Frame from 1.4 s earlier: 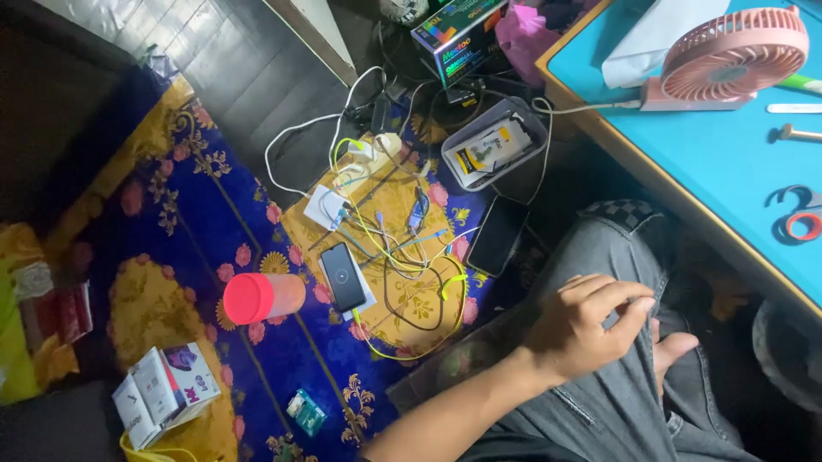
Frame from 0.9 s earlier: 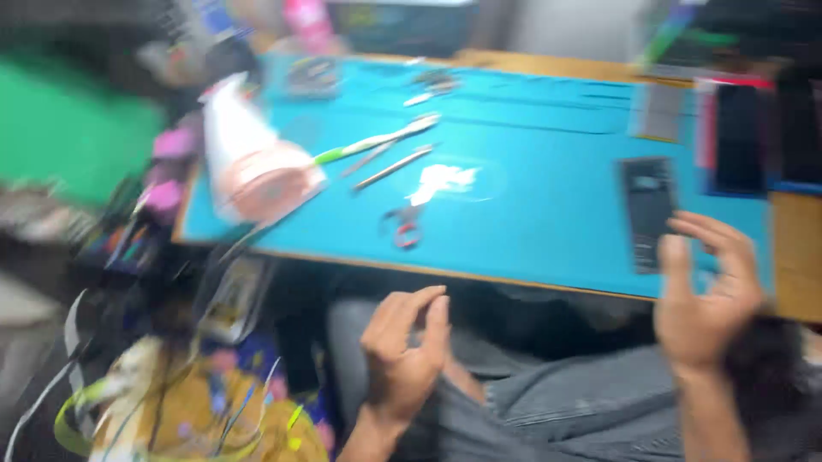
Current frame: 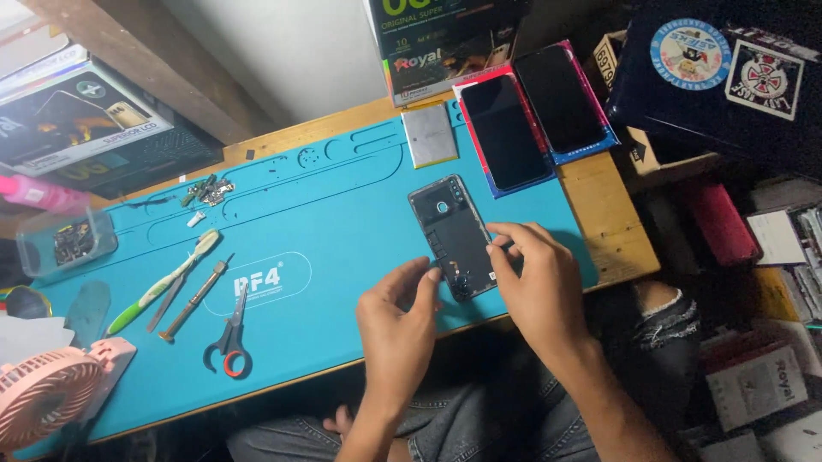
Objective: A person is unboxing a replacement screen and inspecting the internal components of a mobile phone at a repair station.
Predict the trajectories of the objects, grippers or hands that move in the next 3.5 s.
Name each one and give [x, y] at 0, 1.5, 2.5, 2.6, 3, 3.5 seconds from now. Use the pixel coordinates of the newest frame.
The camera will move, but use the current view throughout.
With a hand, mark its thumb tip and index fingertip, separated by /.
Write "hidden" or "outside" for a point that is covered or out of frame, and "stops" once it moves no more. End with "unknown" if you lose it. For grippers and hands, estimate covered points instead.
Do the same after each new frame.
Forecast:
black phone back housing: [456, 237] [421, 222] [462, 233] [462, 235] [461, 233] [454, 229]
white Royal pouch: [758, 388] [780, 379] [746, 375] [756, 377] [711, 331] [530, 322]
left hand: [433, 270]/[432, 260] [417, 236]/[406, 256] [431, 200]/[419, 185] [430, 199]/[421, 187] [420, 196]/[412, 191] [396, 193]/[400, 199]
right hand: [493, 249]/[487, 225] [718, 362]/[781, 366] [709, 360]/[816, 371] [729, 365]/[819, 356] [655, 339]/[736, 268] [486, 341]/[534, 260]

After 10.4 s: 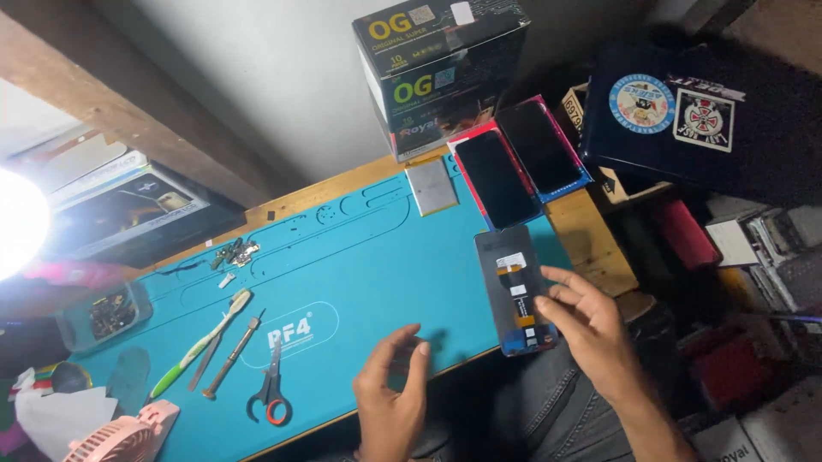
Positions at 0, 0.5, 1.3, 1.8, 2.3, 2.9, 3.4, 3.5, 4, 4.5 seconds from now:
phone screen with orange flex cable: [516, 290] [534, 282] [591, 261] [572, 268] [619, 232] [620, 226] [643, 130] [641, 126] [637, 127] [634, 129]
left hand: [423, 347]/[420, 329] [453, 335]/[454, 325] [406, 325]/[399, 316] [408, 324]/[402, 314] [405, 322]/[399, 313] stops
right hand: [539, 300]/[534, 271] [557, 295]/[551, 269] [614, 274]/[609, 247] [595, 278]/[589, 249] [643, 247]/[641, 223] [648, 235]/[636, 213] [661, 143]/[664, 126] [657, 139]/[661, 120] [653, 139]/[661, 118] [653, 146]/[675, 118]

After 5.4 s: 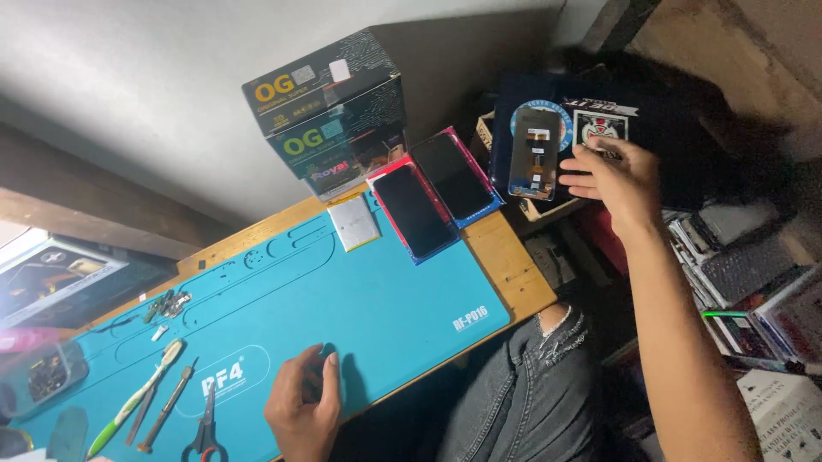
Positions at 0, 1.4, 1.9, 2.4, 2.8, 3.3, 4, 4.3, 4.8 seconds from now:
black holographic Meetoo box: hidden outside outside outside [274, 439] [336, 375] [351, 361] [351, 368] [346, 340]
black and red scissors: [207, 434] [207, 434] [207, 434] [207, 434] [207, 434] [207, 434] [206, 434] outside [198, 454]
left hand: [332, 357]/[322, 348] outside outside [359, 450]/[324, 456] outside outside/[343, 432] outside/[182, 456] outside [205, 421]/[203, 425]

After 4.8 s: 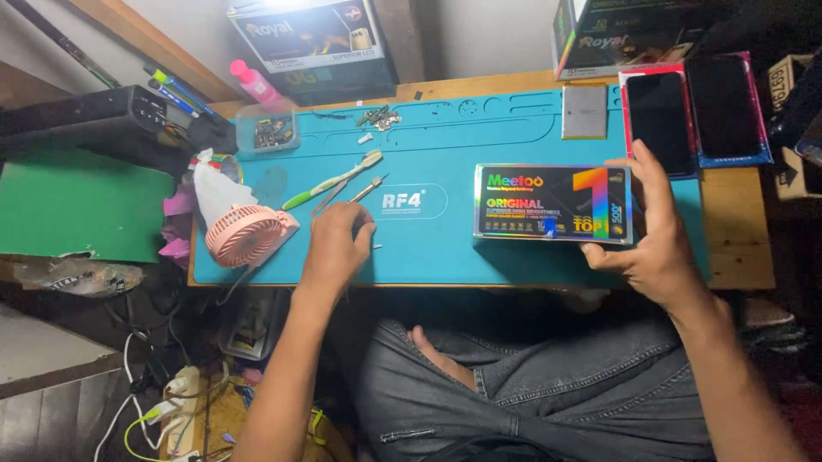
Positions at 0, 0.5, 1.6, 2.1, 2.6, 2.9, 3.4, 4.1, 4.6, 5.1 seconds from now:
black and red scissors: [353, 249] [335, 254] stops
phone chassis with exposed internals: hidden hidden hidden hidden [549, 202] [557, 208] [561, 210] [572, 201] [499, 201] [469, 300]
left hand: [370, 226]/[368, 228] [451, 304]/[458, 302] [528, 247]/[557, 187] [547, 141]/[526, 80] [470, 173]/[488, 151] [516, 223]/[512, 215] [522, 217]/[520, 200] [524, 208]/[529, 202] [476, 218]/[463, 211] [455, 315]/[446, 309]
right hand: [583, 248]/[636, 146] [581, 248]/[630, 155] [580, 267]/[620, 158] [581, 211]/[647, 129] [629, 210]/[638, 173] [564, 250]/[635, 176] [561, 250]/[631, 177] [562, 247]/[632, 176] [641, 271]/[668, 191] [487, 295]/[481, 271]

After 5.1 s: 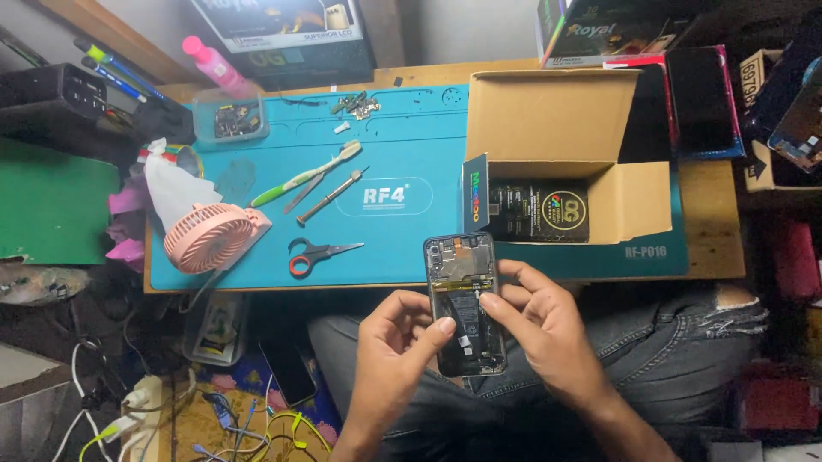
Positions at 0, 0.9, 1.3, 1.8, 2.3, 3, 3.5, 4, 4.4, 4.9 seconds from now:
phone chassis with exposed internals: [465, 304] [409, 241] [415, 232] [417, 225] stops
black OG screen pouch: [539, 210] [539, 210] [539, 210] [539, 210] [539, 210] [549, 211] [570, 214] [597, 244] [595, 322] [537, 331]
left hand: [451, 320]/[440, 314] [395, 239]/[396, 228] [420, 233]/[397, 213] [444, 248]/[390, 215] [528, 225]/[530, 215] [519, 205]/[519, 203] [540, 229]/[556, 201] [607, 287]/[569, 293] [537, 359]/[551, 320] [508, 322]/[505, 332]
right hand: [484, 298]/[475, 272] [519, 294]/[511, 263] [607, 272]/[603, 251] [650, 253]/[655, 230] [656, 208]/[658, 178] [616, 229]/[632, 169] [618, 227]/[634, 169] [664, 335]/[723, 198] [542, 350]/[602, 273] [510, 356]/[541, 286]

